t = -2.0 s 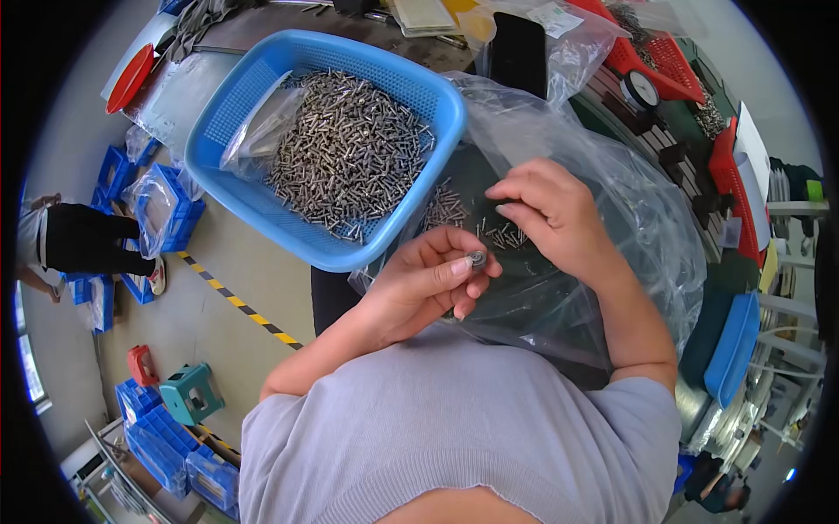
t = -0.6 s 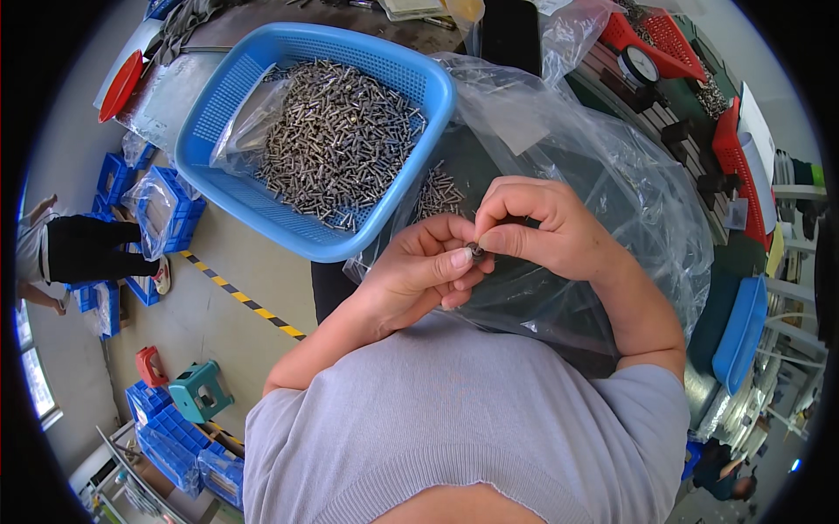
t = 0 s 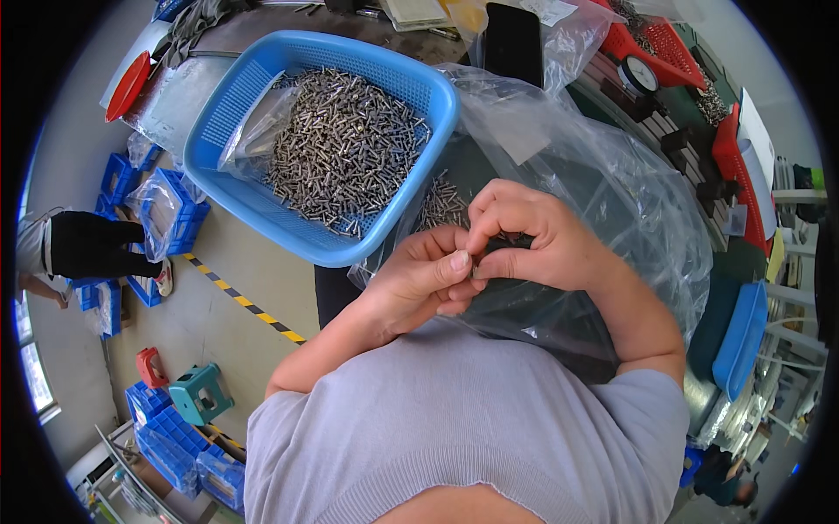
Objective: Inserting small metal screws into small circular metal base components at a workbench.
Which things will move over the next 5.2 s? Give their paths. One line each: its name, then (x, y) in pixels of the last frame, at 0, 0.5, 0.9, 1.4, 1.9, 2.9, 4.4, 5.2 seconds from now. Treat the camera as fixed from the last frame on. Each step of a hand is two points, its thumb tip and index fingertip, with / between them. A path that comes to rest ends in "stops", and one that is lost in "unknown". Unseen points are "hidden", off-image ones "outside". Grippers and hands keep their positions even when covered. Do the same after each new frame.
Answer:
small round metal base: (473, 263) (462, 246) (469, 283) (468, 256) (466, 255) (462, 251) (468, 257) (475, 250)
small metal screw: (475, 261) (482, 208) hidden hidden hidden hidden hidden hidden
small metal screw: hidden hidden hidden (473, 202) (468, 246) (466, 249) (467, 252) hidden
left hand: (460, 253)/(478, 255) (448, 242)/(462, 242) (454, 287)/(466, 270) (455, 257)/(467, 246) (454, 253)/(468, 242) (448, 247)/(458, 241) (460, 253)/(467, 251) (463, 246)/(478, 237)
right hand: (482, 271)/(482, 250) (499, 214)/(497, 201) (481, 229)/(479, 212) (489, 217)/(494, 203) (478, 247)/(490, 236) (481, 251)/(481, 240) (473, 258)/(477, 244) (527, 189)/(519, 173)

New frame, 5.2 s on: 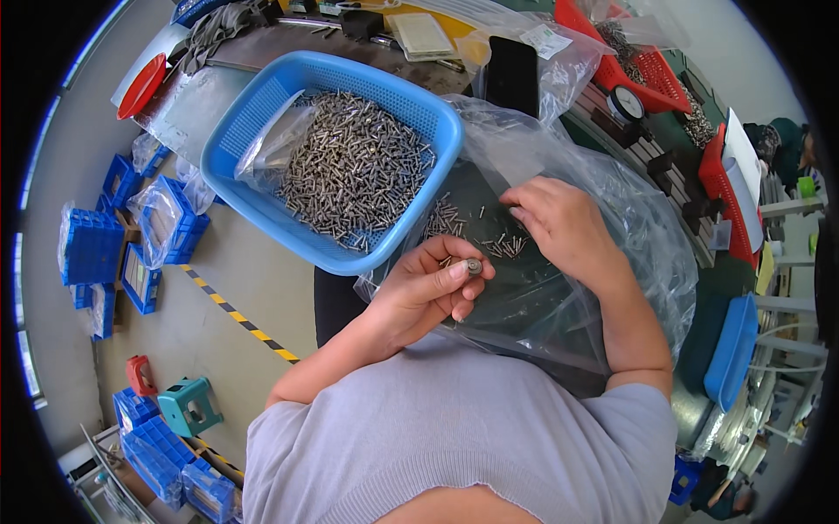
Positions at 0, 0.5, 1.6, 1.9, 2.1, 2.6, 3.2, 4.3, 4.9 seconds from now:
small metal screw: hidden (486, 215) (475, 261) (501, 236) hidden hidden hidden hidden hidden
small metal screw: hidden hidden hidden hidden hidden (482, 244) (467, 262) (467, 258) hidden
right hand: (522, 213)/(514, 198) (501, 216)/(499, 206) (483, 267)/(485, 250) (515, 238)/(514, 229) (514, 251)/(511, 239) (499, 251)/(504, 242) (480, 261)/(483, 255) (484, 263)/(483, 252) (493, 247)/(493, 234)

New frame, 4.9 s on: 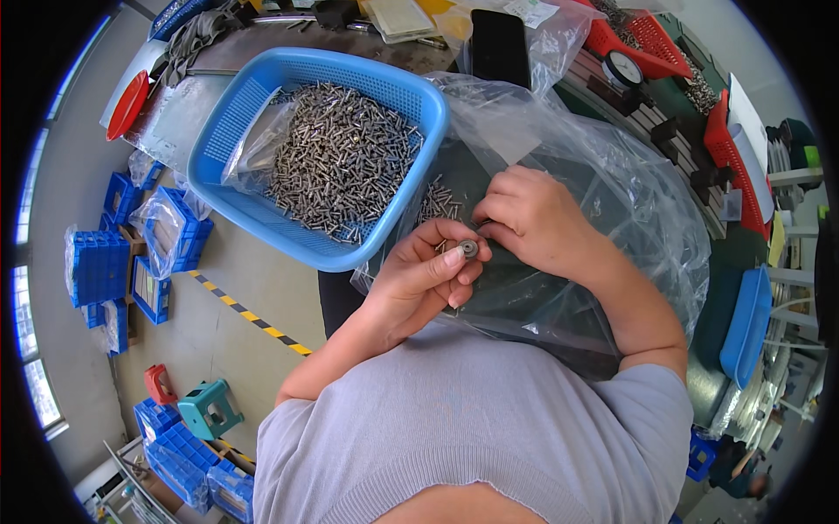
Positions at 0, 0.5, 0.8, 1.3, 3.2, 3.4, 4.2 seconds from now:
right hand: (492, 228)/(491, 214) (483, 235)/(488, 226) (473, 244)/(476, 235) (475, 252)/(465, 236) (506, 217)/(507, 207) (504, 223)/(504, 210) (481, 249)/(485, 236)

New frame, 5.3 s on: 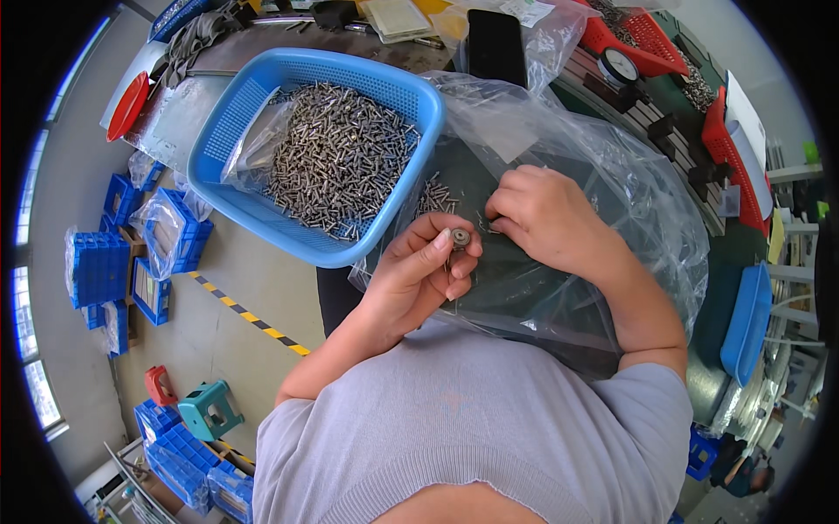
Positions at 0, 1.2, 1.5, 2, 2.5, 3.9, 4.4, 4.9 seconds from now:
right hand: (503, 224)/(504, 214) (476, 232)/(478, 226) (476, 233)/(477, 224) (480, 235)/(481, 226) (474, 234)/(478, 224) (480, 243)/(480, 226) (503, 232)/(502, 218) (485, 229)/(486, 223)

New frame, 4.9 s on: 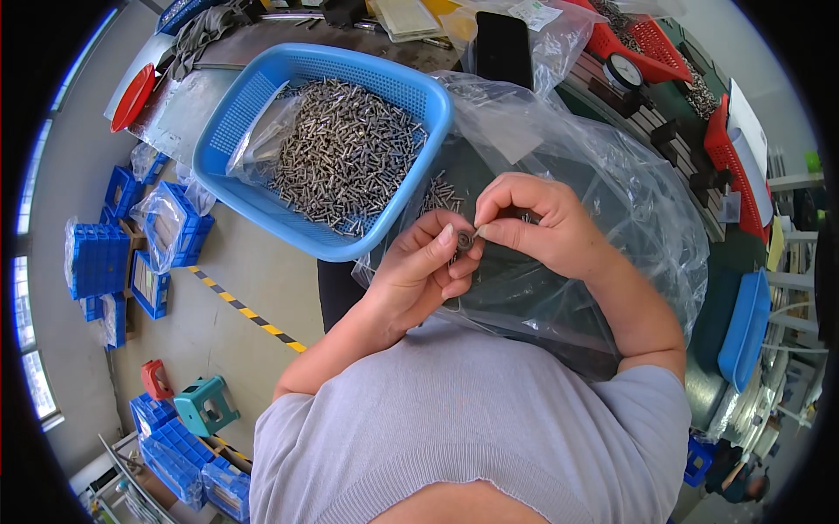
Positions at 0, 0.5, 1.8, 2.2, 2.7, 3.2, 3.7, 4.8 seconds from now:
small metal screw: hidden hidden hidden hidden hidden hidden (480, 213) (463, 239)
right hand: (489, 227)/(490, 221) (478, 240)/(480, 231) (481, 237)/(485, 224) (532, 251)/(530, 225) (507, 229)/(511, 209) (503, 200)/(501, 183) (491, 213)/(494, 200) (470, 243)/(475, 230)

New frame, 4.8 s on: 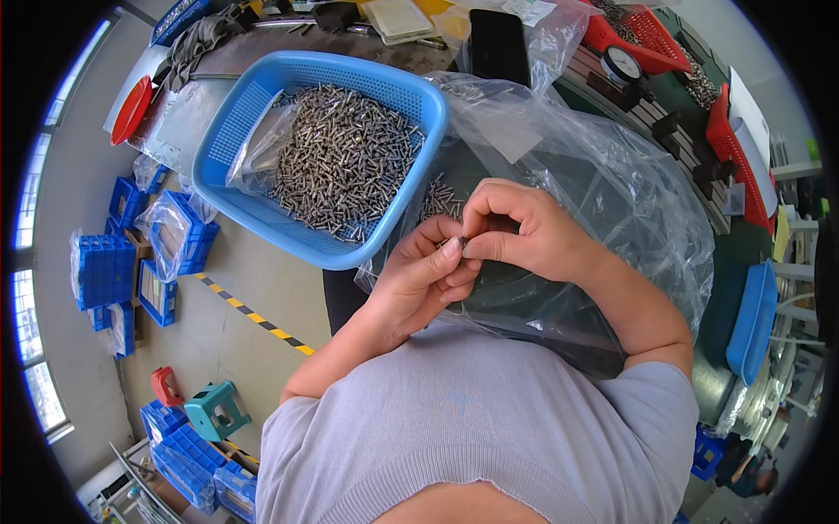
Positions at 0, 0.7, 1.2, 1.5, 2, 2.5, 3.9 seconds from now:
small metal screw: (464, 242) (482, 197) hidden hidden hidden hidden hidden
small metal screw: hidden hidden hidden (479, 214) (464, 239) (463, 239) hidden
right hand: (471, 246)/(475, 233) (495, 209)/(497, 201) (492, 221)/(493, 209) (494, 220)/(494, 211) (475, 242)/(472, 234) (475, 244)/(476, 229) (487, 210)/(488, 204)

